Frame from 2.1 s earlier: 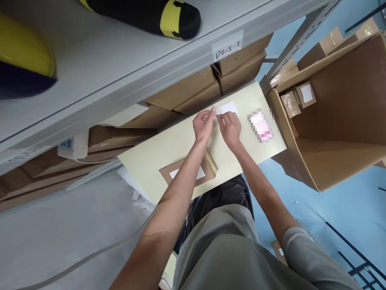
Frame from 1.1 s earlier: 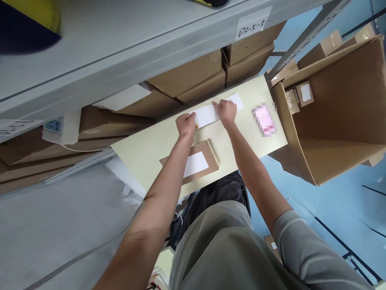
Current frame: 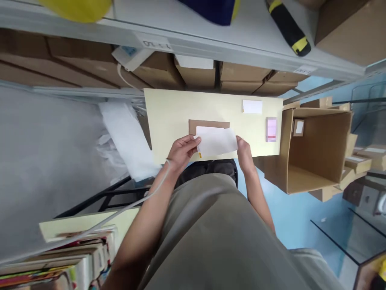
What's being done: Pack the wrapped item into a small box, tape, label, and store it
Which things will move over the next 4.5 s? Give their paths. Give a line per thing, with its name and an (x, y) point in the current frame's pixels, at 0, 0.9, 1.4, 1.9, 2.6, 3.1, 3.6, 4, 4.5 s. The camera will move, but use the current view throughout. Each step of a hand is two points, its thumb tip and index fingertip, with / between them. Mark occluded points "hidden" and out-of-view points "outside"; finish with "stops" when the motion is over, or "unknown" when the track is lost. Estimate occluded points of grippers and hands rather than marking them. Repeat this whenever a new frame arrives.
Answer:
white adhesive label: (217, 142) (194, 160) (195, 181) (199, 182) (195, 188) (189, 172) (119, 160) (110, 171) (130, 151)
left hand: (203, 137)/(195, 143) (195, 173)/(197, 164) (184, 187)/(197, 172) (189, 188)/(201, 174) (192, 195)/(199, 187) (174, 165)/(176, 167) (103, 169)/(114, 172) (93, 180)/(111, 181) (68, 199)/(85, 199)
right hand: (234, 135)/(229, 146) (193, 171)/(204, 170) (190, 188)/(200, 184) (194, 192)/(204, 185) (193, 189)/(200, 186) (193, 177)/(198, 177) (136, 175)/(149, 158) (100, 177)/(125, 160) (127, 142)/(150, 141)

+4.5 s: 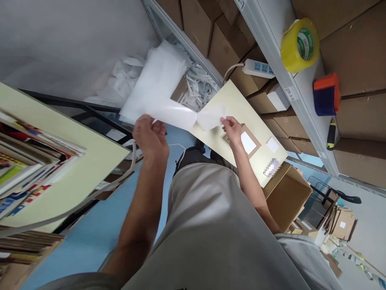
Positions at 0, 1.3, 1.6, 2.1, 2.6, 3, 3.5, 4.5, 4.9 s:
white adhesive label: (210, 118) (242, 155) (238, 156) (234, 157) (242, 150) (244, 145) (242, 144) stops
left hand: (148, 113)/(146, 120) (231, 155)/(236, 149) (231, 150)/(234, 142) (231, 148)/(229, 146) (236, 145)/(232, 143) (239, 139)/(236, 137) (236, 137)/(235, 135) stops
right hand: (220, 114)/(224, 122) (251, 158)/(249, 157) (244, 163)/(243, 164) (239, 168)/(237, 168) (250, 157)/(249, 156) (252, 152)/(249, 153) (249, 150)/(248, 152) stops

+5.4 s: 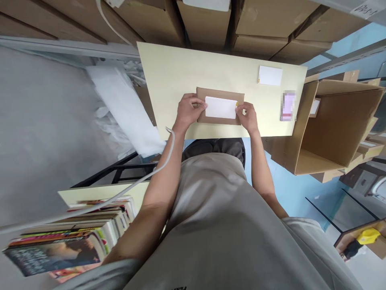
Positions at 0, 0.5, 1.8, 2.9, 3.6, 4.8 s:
small brown cardboard box: (220, 106) (220, 106) (222, 109) (243, 126) (330, 139) (299, 138)
white adhesive label: (221, 108) (221, 109) (223, 107) (242, 109) (315, 122) hidden
left hand: (204, 106)/(203, 105) (204, 106)/(203, 104) (211, 97)/(199, 93) (208, 121)/(210, 114) (306, 135)/(302, 126) (294, 138)/(296, 132)
right hand: (235, 108)/(235, 110) (234, 108)/(235, 111) (237, 99)/(242, 108) (270, 130)/(258, 125) (328, 147)/(311, 139) (295, 147)/(290, 147)

